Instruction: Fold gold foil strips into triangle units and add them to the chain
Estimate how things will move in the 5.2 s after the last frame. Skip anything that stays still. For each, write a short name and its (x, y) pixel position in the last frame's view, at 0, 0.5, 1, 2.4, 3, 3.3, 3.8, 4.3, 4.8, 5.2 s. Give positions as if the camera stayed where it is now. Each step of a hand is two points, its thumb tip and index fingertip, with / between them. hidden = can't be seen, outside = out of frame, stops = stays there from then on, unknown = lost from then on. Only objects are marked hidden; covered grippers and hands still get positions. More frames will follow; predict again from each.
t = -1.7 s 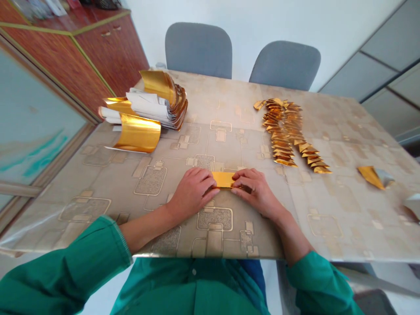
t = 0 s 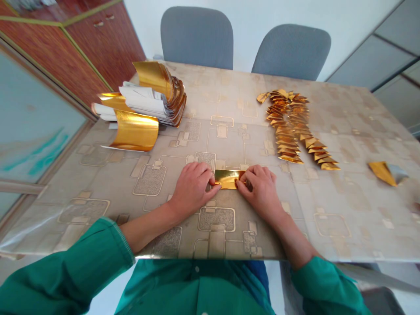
gold foil paper with white backing: (228, 179) (229, 179) (230, 178) (226, 178) (227, 178) (228, 178) (232, 175) (231, 177) (229, 187) (229, 188)
left hand: (217, 185)/(211, 184) (218, 184)/(212, 181) (232, 219)/(233, 189) (215, 210)/(222, 189) (216, 207)/(221, 189) (221, 203)/(226, 190) (222, 189)/(223, 184) (220, 188)/(224, 186) (222, 196)/(223, 197) (219, 210)/(223, 201)
right hand: (239, 180)/(243, 185) (238, 181)/(242, 186) (239, 181)/(242, 187) (233, 180)/(235, 182) (244, 182)/(240, 182) (244, 181)/(240, 182) (245, 179)/(241, 175) (242, 175)/(237, 164) (237, 183)/(238, 186) (236, 197)/(233, 197)

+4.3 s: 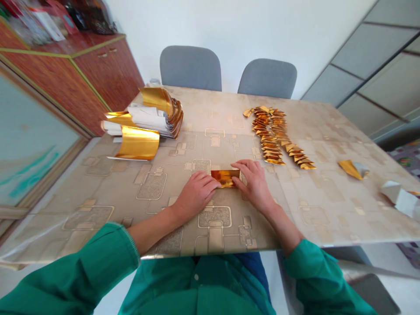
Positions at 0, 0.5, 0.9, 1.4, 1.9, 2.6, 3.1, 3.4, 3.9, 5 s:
gold foil paper with white backing: (225, 179) (224, 187) (224, 189) (224, 195) (225, 194) (224, 195) (222, 193) (222, 195) (224, 195) (226, 195)
left hand: (216, 189)/(219, 188) (218, 196)/(219, 197) (216, 208)/(219, 201) (211, 203)/(216, 196) (216, 213)/(221, 197) (214, 208)/(217, 198) (217, 185)/(220, 175) (215, 186)/(217, 182) (221, 195)/(225, 190) (212, 213)/(222, 206)
right hand: (234, 176)/(230, 167) (230, 182)/(232, 186) (231, 197)/(228, 197) (235, 204)/(227, 203) (238, 208)/(229, 198) (235, 205)/(232, 197) (234, 197)/(233, 194) (235, 197)/(233, 193) (235, 196)/(232, 194) (235, 183)/(225, 179)

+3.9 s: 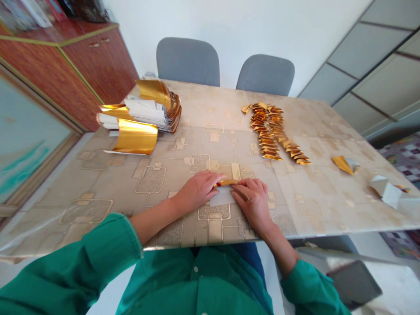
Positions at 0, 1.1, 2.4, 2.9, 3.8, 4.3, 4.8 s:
gold foil paper with white backing: (222, 189) (225, 189) (224, 177) (223, 180) stops
left hand: (220, 189)/(224, 184) (211, 207)/(221, 200) (215, 192)/(219, 188) (221, 192)/(218, 195) (222, 188)/(219, 190) (220, 189)/(217, 189) (219, 186)/(218, 183)
right hand: (234, 190)/(231, 189) (234, 178)/(224, 174) (224, 190)/(225, 193) (221, 198)/(225, 196) (227, 195)/(231, 199) (228, 193)/(233, 199) (229, 193)/(232, 193)

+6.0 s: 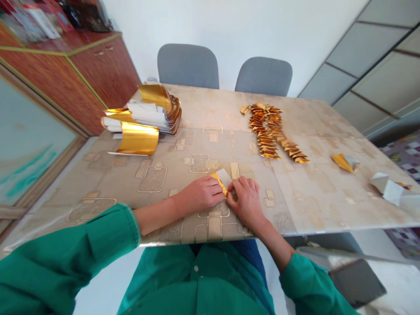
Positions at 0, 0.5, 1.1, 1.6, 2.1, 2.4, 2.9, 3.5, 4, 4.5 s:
left hand: (223, 197)/(220, 198) (220, 194)/(225, 190) (215, 191)/(220, 187) (222, 189)/(221, 188) (216, 190)/(220, 188) (216, 200)/(221, 191) (217, 200)/(223, 190) (215, 198)/(222, 191) (215, 199)/(222, 191) (218, 190)/(219, 188)
right hand: (232, 193)/(231, 192) (233, 191)/(230, 190) (230, 196)/(226, 195) (230, 196)/(227, 192) (229, 189)/(228, 192) (225, 185)/(228, 187) (227, 184)/(231, 186) (228, 182)/(232, 182) (225, 185)/(228, 185) (228, 182)/(222, 179)

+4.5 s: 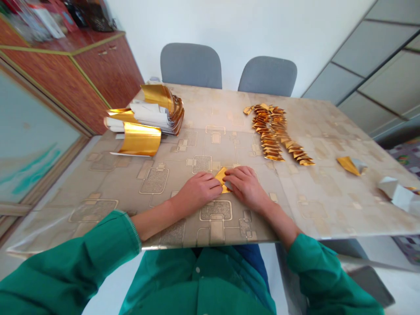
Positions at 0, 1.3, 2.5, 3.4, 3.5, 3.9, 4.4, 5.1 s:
right hand: (230, 184)/(223, 181) (231, 187)/(232, 189) (233, 184)/(233, 184) (234, 183)/(231, 183) (233, 183)/(231, 183) (232, 182)/(230, 180) (229, 188)/(226, 184) (227, 183)/(229, 186)

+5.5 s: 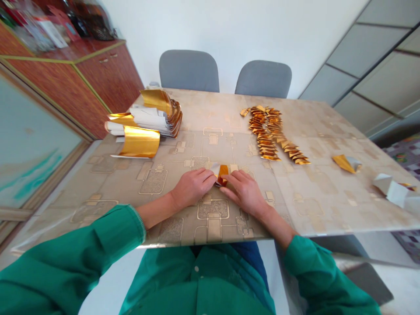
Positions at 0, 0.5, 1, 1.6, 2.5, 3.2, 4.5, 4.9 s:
left hand: (214, 181)/(212, 181) (213, 193)/(217, 190) (210, 197)/(216, 194) (210, 197)/(216, 194) (212, 199)/(219, 193) (211, 197)/(218, 193) (207, 175)/(210, 175) (209, 174)/(209, 174)
right hand: (221, 187)/(222, 182) (225, 191)/(223, 192) (225, 190)/(226, 190) (223, 188)/(228, 191) (223, 187)/(228, 189) (232, 183)/(231, 182) (220, 176)/(220, 176) (222, 174)/(220, 171)

